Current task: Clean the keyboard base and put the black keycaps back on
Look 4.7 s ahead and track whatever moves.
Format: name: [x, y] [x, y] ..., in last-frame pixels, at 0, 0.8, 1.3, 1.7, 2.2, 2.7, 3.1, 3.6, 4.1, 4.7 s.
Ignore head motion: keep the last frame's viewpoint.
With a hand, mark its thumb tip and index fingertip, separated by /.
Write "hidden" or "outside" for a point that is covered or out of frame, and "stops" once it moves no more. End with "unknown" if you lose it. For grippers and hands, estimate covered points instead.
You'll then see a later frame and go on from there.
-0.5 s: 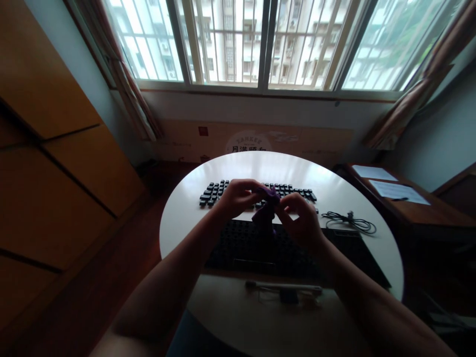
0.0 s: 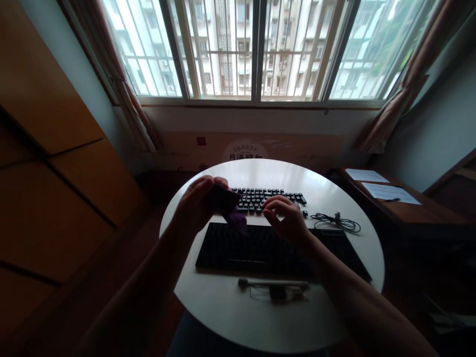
purple cleaning cloth: [227, 205] [191, 280] [186, 274] [201, 270] [200, 269] [203, 263] [198, 271] [203, 279] [212, 261] [203, 274]
left hand: [212, 179]/[217, 189] [205, 248]/[209, 237] [193, 259]/[194, 246] [208, 256]/[207, 246] [207, 262]/[208, 243] [207, 253]/[203, 232] [205, 258]/[205, 238] [228, 241]/[227, 237] [226, 241]/[230, 223] [227, 242]/[232, 224]
right hand: [264, 213]/[266, 216] [267, 211]/[270, 222] [265, 213]/[270, 225] [261, 216]/[268, 227] [259, 217]/[267, 228] [257, 220]/[258, 226] [256, 227]/[254, 229] stops

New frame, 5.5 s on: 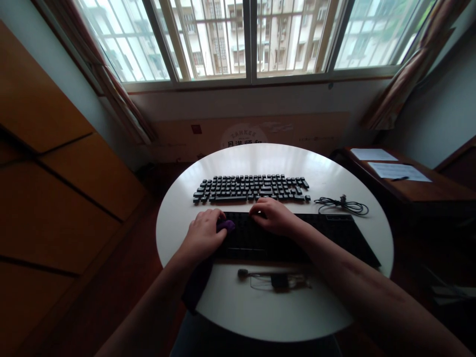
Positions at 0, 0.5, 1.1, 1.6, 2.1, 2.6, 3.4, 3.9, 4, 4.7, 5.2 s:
purple cleaning cloth: [204, 270] [180, 265] [227, 244] [226, 236] [235, 208] [250, 226] [243, 224] [249, 208] [250, 207] [239, 215] [231, 230]
left hand: [227, 227]/[226, 222] [181, 242]/[179, 243] [228, 241]/[225, 243] [226, 210]/[215, 199] [231, 206]/[219, 200] [226, 249]/[218, 255] [225, 175]/[227, 179] [230, 202]/[253, 207] [244, 212]/[249, 201] [220, 208]/[224, 202] [212, 218]/[216, 212]
right hand: [255, 217]/[249, 218] [255, 218]/[250, 219] [255, 218]/[250, 218] [249, 231]/[239, 223] [245, 224]/[241, 227] [262, 208]/[264, 203] [252, 239]/[249, 240] [256, 205]/[247, 196] [255, 205]/[246, 198] [265, 212]/[256, 205] [275, 218]/[268, 220]

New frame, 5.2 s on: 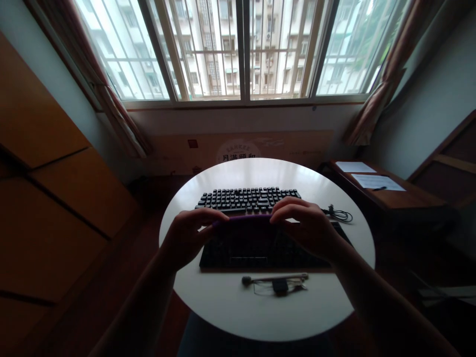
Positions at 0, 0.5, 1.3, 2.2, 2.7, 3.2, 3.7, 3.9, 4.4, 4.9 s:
purple cleaning cloth: [245, 234] [271, 296] [275, 294] [277, 298] [290, 302] [274, 301] stops
left hand: [225, 226]/[227, 222] [232, 286]/[241, 297] [255, 276]/[262, 277] [252, 302]/[264, 306] [287, 332]/[299, 290] [254, 259]/[262, 234] [193, 163]/[198, 166] [197, 176]/[198, 177] [211, 189]/[214, 189] [213, 189]/[213, 191]
right hand: [277, 225]/[272, 226] [321, 291]/[329, 307] [303, 277]/[291, 282] [316, 315]/[298, 315] [311, 253]/[298, 252] [268, 201]/[260, 199] [259, 225]/[252, 226] stops

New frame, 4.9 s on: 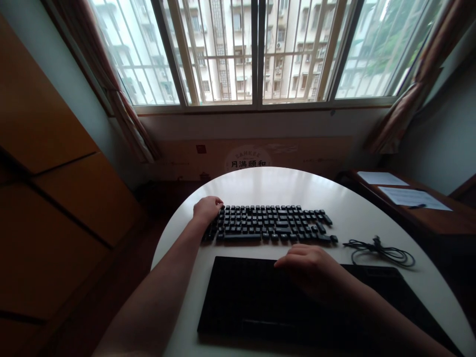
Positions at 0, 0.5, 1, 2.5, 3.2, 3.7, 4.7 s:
black keycap: [222, 207] [223, 206] [223, 206] [219, 255] [220, 259] stops
left hand: [222, 205]/[222, 206] [224, 205]/[223, 205] [222, 206]/[224, 204] [218, 256]/[220, 251] [220, 257]/[221, 255] [222, 257]/[222, 256] [228, 260]/[223, 258]
right hand: [287, 269]/[276, 272] [286, 269]/[276, 271] [288, 269]/[277, 270] [296, 264]/[283, 267] [295, 267]/[283, 270] stops

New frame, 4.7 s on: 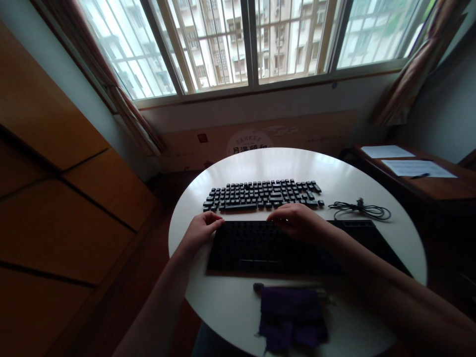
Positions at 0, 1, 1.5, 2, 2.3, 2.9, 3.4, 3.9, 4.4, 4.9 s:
black keycap: hidden hidden hidden hidden [235, 185] [235, 185] [230, 186] [230, 185] [229, 184] [234, 219]
left hand: [226, 221]/[222, 222] [226, 220]/[225, 222] [218, 212]/[224, 218] [225, 210]/[222, 219] [190, 157]/[196, 172] [181, 173]/[187, 185] [187, 172]/[193, 184] [190, 172]/[195, 185] stops
right hand: [277, 223]/[268, 225] [277, 223]/[268, 226] [277, 224]/[268, 226] [276, 227]/[265, 231] [257, 211]/[251, 218] [232, 183]/[228, 184] [226, 185]/[223, 185] [227, 183]/[225, 183] [226, 182]/[224, 182] [232, 221]/[227, 220]

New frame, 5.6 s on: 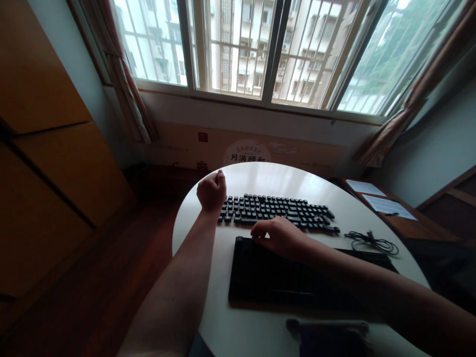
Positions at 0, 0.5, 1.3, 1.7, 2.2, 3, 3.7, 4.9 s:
black keycap: hidden hidden hidden hidden [250, 196] [244, 194] [263, 238] [267, 241]
left hand: [220, 173]/[221, 188] [220, 174]/[222, 188] [218, 174]/[221, 186] [219, 174]/[220, 187] [219, 174]/[221, 188] [224, 174]/[222, 189] [243, 178]/[235, 194] [262, 243]/[256, 236]
right hand: [259, 241]/[250, 239] [257, 242]/[244, 229] [237, 271]/[232, 236] [238, 277]/[233, 240] [251, 190]/[245, 190] [245, 196]/[241, 193] [270, 243]/[266, 235] [273, 241]/[263, 222]

